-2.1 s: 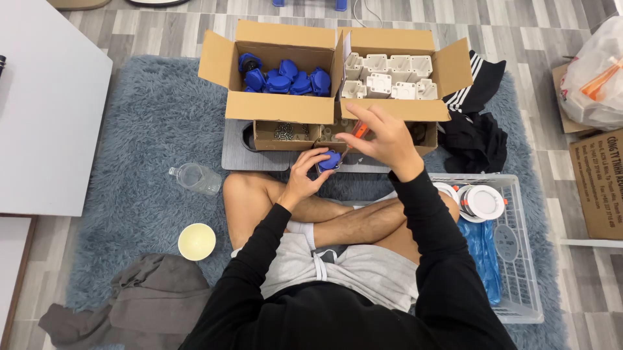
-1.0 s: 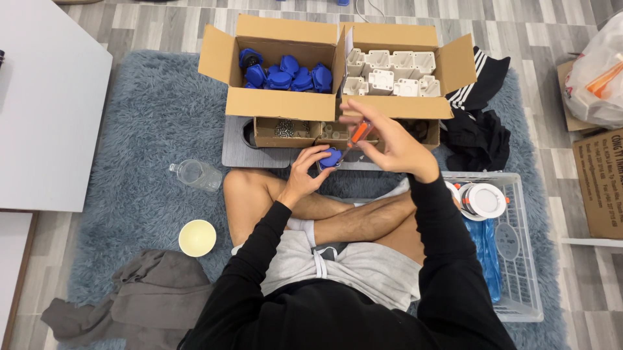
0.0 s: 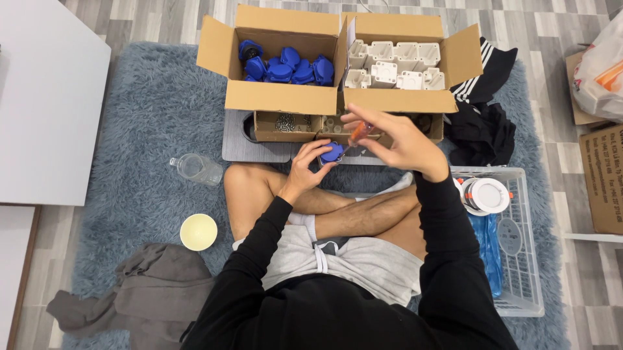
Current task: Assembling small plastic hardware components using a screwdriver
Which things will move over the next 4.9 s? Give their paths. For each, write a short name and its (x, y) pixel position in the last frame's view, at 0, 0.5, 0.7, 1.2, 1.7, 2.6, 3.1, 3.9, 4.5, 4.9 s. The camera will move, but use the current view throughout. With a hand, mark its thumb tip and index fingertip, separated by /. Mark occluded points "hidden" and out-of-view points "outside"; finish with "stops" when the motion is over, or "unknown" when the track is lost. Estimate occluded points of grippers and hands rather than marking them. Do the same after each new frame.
orange-handled screwdriver: (357, 134) (357, 129) (356, 135) (356, 134) (349, 125) (358, 126) (376, 132) (378, 135) stops
small metal screw: hidden hidden hidden hidden hidden hidden (304, 135) (308, 141) (313, 146) (315, 151)
left hand: (336, 162)/(332, 148) (336, 162)/(333, 148) (337, 162)/(333, 148) (337, 162)/(334, 148) (337, 167)/(335, 150) (330, 159)/(324, 145) (308, 143)/(301, 125) (306, 147)/(306, 139) (310, 153)/(311, 147) (310, 158)/(310, 155)
right hand: (361, 142)/(346, 106) (344, 137)/(345, 107) (356, 142)/(343, 119) (346, 143)/(351, 111) (349, 132)/(364, 115) (362, 131)/(382, 116) (396, 134)/(418, 121) (399, 135)/(422, 120) (401, 137)/(422, 121) (394, 142)/(417, 124)

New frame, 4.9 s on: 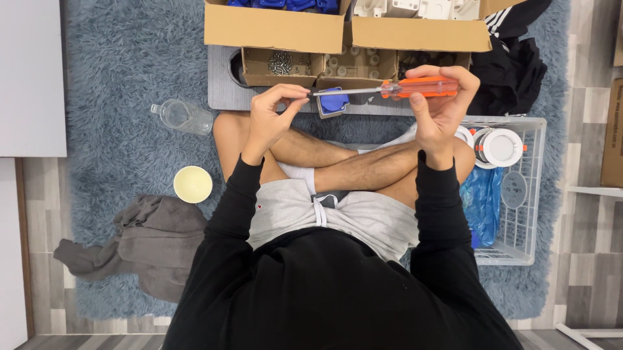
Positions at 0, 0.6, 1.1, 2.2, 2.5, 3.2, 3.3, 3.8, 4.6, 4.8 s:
orange-handled screwdriver: (391, 89) (392, 94) (395, 98) (405, 99) (406, 100) (420, 97) (419, 98) (418, 65) (381, 62) (383, 59)
small metal screw: (311, 94) (313, 102) (318, 111) (317, 107) (318, 108) (341, 125) (347, 133) (357, 96) hidden hidden
left hand: (304, 102)/(305, 99) (306, 107)/(309, 102) (316, 110)/(321, 108) (316, 110)/(313, 105) (315, 114)/(314, 107) (334, 117)/(331, 99) (338, 111)/(332, 92) (343, 104)/(335, 85) (344, 117)/(341, 93) (342, 117)/(342, 95)
right hand: (411, 93)/(445, 73) (409, 99)/(443, 76) (411, 100)/(445, 73) (430, 99)/(471, 74) (430, 101)/(471, 77) (437, 94)/(488, 63) (433, 92)/(476, 58) (428, 56)/(474, 21) (380, 72)/(394, 24) (370, 65)/(391, 20)

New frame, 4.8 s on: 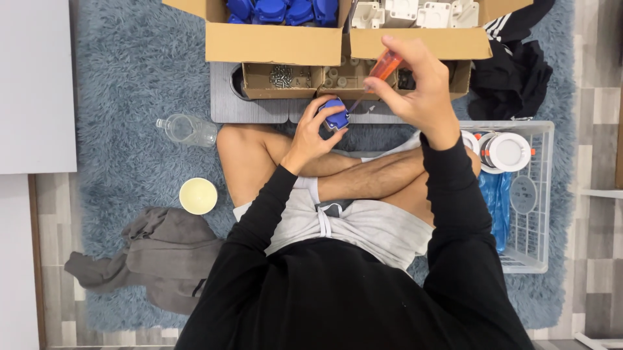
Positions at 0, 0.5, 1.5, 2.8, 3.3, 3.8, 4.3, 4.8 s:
orange-handled screwdriver: (379, 75) (372, 89) (364, 94) (370, 97) (367, 97) (371, 107) (371, 101) (371, 99)
right hand: (366, 81)/(383, 39) (377, 101)/(367, 57) (358, 106)/(351, 70) (366, 101)/(354, 55) (353, 100)/(355, 63) (373, 114)/(354, 78) (349, 99)/(359, 61) (363, 107)/(359, 73)

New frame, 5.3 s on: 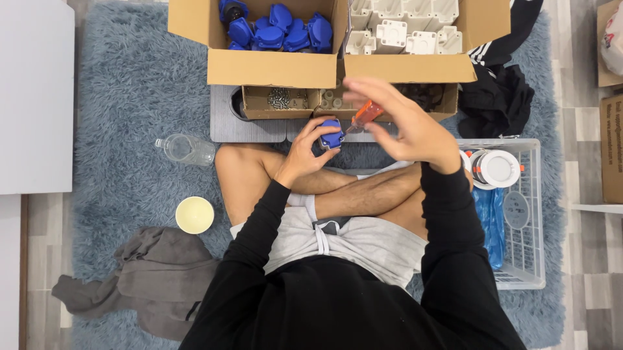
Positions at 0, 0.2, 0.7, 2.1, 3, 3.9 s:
orange-handled screwdriver: (363, 116) (363, 118) (365, 117) (364, 120) (333, 102) (364, 105)
left hand: (339, 151)/(341, 130) (340, 151)/(341, 130) (340, 151)/(341, 131) (340, 151)/(341, 131) (346, 152)/(340, 126) (297, 103)/(299, 96)
right hand: (367, 122)/(350, 86) (363, 123)/(352, 89) (350, 121)/(350, 89) (348, 123)/(355, 89) (333, 110)/(341, 94) (390, 105)/(406, 97)

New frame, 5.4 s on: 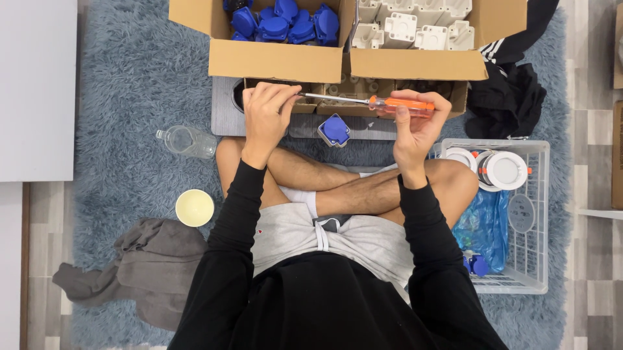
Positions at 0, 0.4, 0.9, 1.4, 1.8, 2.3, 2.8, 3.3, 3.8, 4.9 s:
orange-handled screwdriver: (375, 103) (375, 103) (380, 104) (387, 107) (381, 118) (347, 133) (296, 117) (297, 112) (300, 97) (315, 101)
small metal screw: (300, 94) (300, 95) (302, 95) (312, 105) hidden hidden hidden hidden hidden hidden
left hand: (299, 93)/(300, 89) (299, 94)/(299, 90) (304, 95)/(302, 91) (312, 104)/(313, 99) (337, 134)/(338, 115) (344, 145)/(350, 118) (310, 123)/(281, 91) (313, 123)/(285, 91) (314, 106)/(289, 73) (313, 101)/(319, 80)
right hand: (401, 105)/(420, 96) (400, 105)/(419, 96) (407, 106)/(426, 98) (417, 105)/(440, 89) (396, 114)/(426, 84) (344, 147)/(360, 111) (324, 145)/(333, 125) (325, 144)/(336, 124) (326, 145)/(334, 130) (326, 148)/(335, 133)

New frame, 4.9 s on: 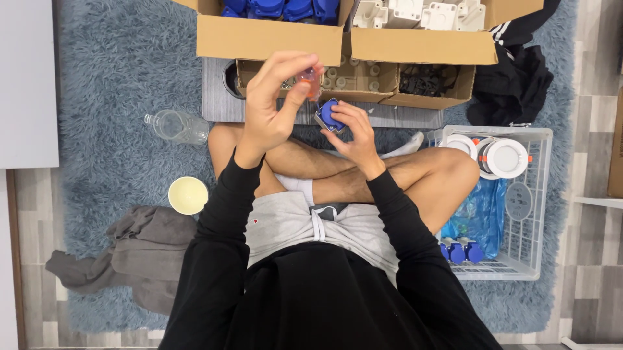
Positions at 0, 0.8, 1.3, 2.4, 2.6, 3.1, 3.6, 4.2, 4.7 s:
orange-handled screwdriver: (312, 85) (313, 86) (313, 88) (320, 85) (320, 86) (320, 86) (328, 89) stops
left hand: (310, 84)/(317, 61) (329, 93)/(324, 60) (334, 98)/(326, 62) (326, 94)/(328, 63) (322, 92)/(329, 61) (327, 95)/(330, 61) (330, 93)/(343, 65) (340, 101)/(336, 66) (344, 100)/(340, 66)

